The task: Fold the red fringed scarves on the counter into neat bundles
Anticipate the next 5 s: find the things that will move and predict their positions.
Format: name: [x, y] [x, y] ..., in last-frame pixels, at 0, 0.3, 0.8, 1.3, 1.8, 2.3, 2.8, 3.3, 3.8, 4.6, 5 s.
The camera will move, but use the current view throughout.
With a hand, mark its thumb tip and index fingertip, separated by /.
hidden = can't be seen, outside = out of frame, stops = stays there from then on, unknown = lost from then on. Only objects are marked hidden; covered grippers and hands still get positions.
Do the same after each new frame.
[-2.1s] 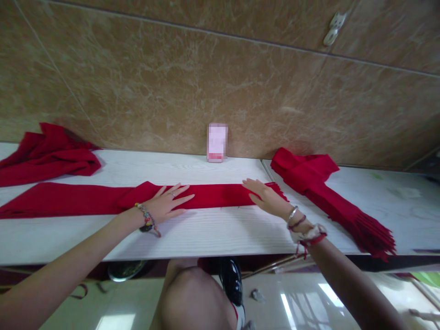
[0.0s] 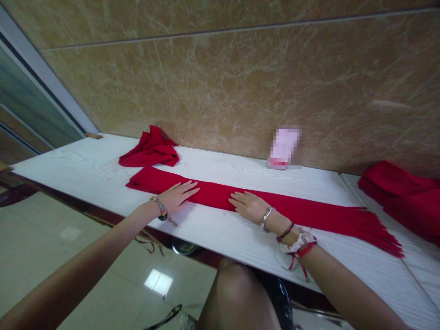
left hand: [184, 200]/[198, 190] [185, 197]/[199, 191] [199, 202]/[206, 190] [212, 200]/[217, 187] [210, 199]/[216, 187] [209, 199]/[214, 187] [147, 185]/[150, 182] [154, 193]/[159, 171] [145, 177]/[131, 161] [126, 176]/[119, 167] [105, 173]/[95, 164]
right hand: [235, 208]/[227, 202] [239, 206]/[227, 202] [232, 208]/[225, 194] [227, 205]/[227, 190] [293, 213]/[288, 200] [231, 199]/[233, 184] [228, 212]/[226, 195] [231, 213]/[227, 197] stops

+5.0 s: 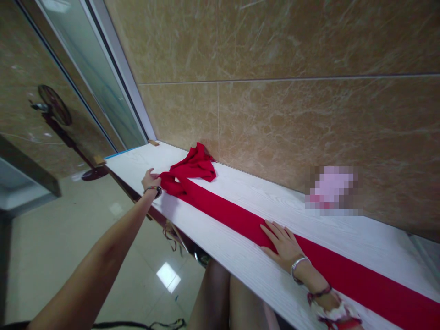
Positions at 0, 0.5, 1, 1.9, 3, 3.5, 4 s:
left hand: [162, 179]/[157, 170] [166, 187]/[169, 180] [168, 189]/[178, 186] [178, 192]/[186, 187] [177, 198]/[183, 191] [178, 199]/[184, 189] [172, 181]/[176, 179]
right hand: [262, 245]/[259, 226] [275, 256]/[271, 235] [276, 257]/[269, 239] [223, 217]/[216, 213] [213, 222]/[209, 213] [208, 229]/[207, 213] [208, 228]/[207, 213]

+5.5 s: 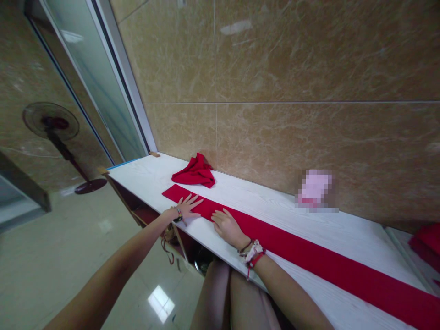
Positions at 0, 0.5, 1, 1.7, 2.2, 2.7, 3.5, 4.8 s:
long red fringed scarf: [256, 231] [259, 232] [255, 231] [248, 227] [250, 227] [251, 228] [253, 229] [258, 231]
right hand: [213, 224]/[208, 218] [220, 220]/[223, 207] [316, 261]/[312, 244] [411, 304]/[397, 285] [320, 272]/[311, 264] [326, 270]/[311, 260] [327, 279]/[315, 272] [241, 231]/[241, 233]

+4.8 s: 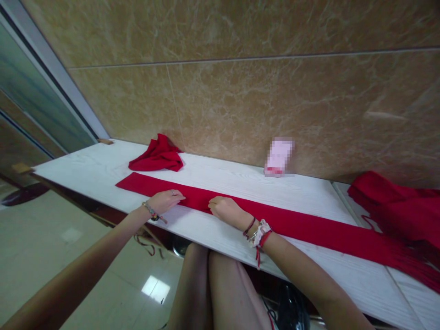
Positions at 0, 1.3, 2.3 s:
left hand: [179, 200]/[185, 200] [183, 198]/[188, 201] [177, 215]/[184, 202]
right hand: [211, 209]/[210, 211] [207, 209]/[204, 208] [210, 211]/[202, 208]

